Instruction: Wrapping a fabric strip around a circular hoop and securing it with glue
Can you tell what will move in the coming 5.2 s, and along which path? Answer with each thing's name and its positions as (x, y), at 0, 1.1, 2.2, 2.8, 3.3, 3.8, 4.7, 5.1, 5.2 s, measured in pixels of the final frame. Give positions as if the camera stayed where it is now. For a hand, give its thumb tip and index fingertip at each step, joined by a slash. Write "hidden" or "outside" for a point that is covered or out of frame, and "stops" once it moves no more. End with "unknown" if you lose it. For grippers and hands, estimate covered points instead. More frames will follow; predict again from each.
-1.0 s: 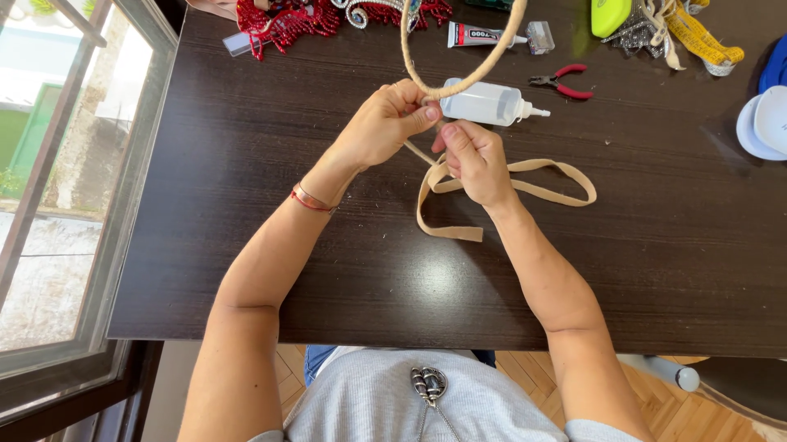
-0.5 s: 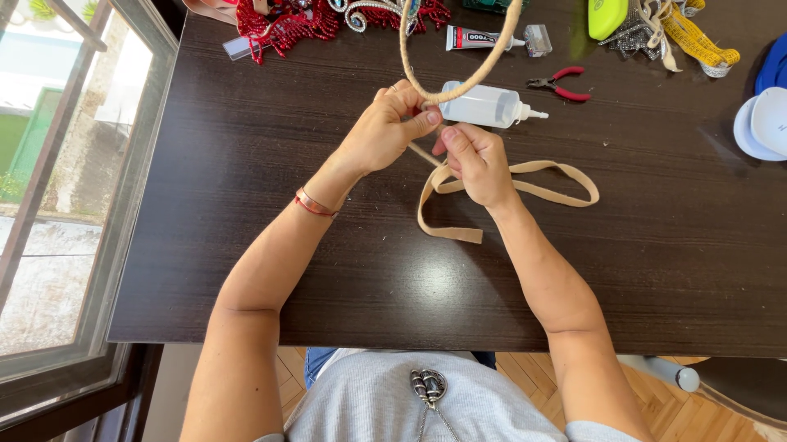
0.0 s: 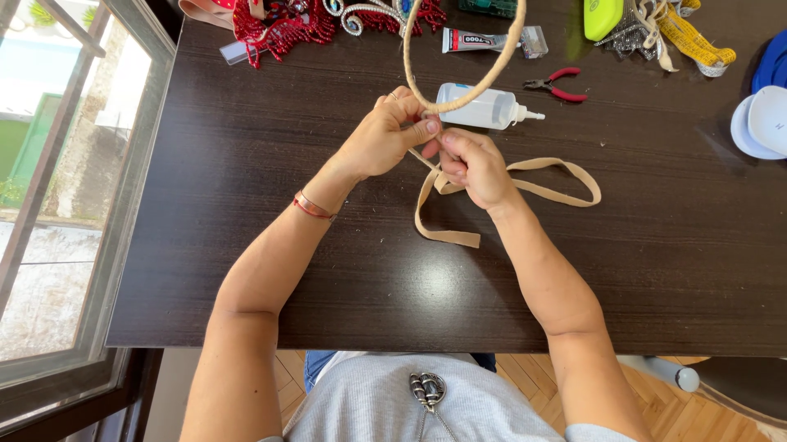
joined beige fabric-wrapped hoops: (433, 109) (430, 109) (432, 111) (433, 110) (436, 107) (444, 95) (435, 141) (432, 116) (432, 115)
long beige fabric strip: (457, 187) (457, 183) (458, 182) (459, 182) (463, 182) (453, 159) (465, 149) (472, 130) (473, 131)
translucent plastic glue bottle: (480, 107) (480, 107) (480, 107) (480, 107) (480, 107) (480, 107) (479, 99) (472, 90) (471, 90)
left hand: (441, 124)/(432, 132) (444, 125)/(443, 131) (441, 124)/(439, 132) (441, 124)/(439, 132) (442, 116)/(435, 122) (432, 106)/(423, 107) (425, 146)/(414, 136) (425, 124)/(404, 114) (425, 122)/(405, 113)
right hand: (446, 134)/(433, 152) (449, 131)/(440, 157) (452, 133)/(446, 153) (452, 134)/(446, 153) (464, 121)/(450, 131) (444, 189)/(452, 169) (511, 148)/(514, 147) (524, 133)/(534, 126) (524, 134)/(533, 127)

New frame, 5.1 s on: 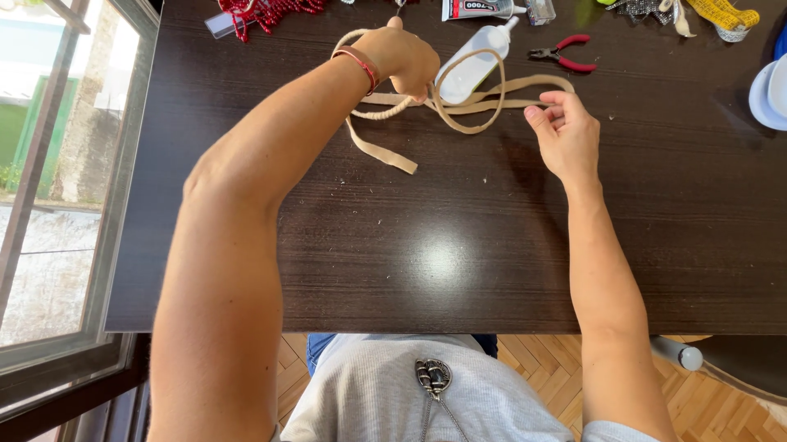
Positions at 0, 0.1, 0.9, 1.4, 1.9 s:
left hand: (425, 102)/(402, 91) (424, 100)/(403, 90) (440, 107)/(407, 94) (445, 108)/(421, 79) unknown

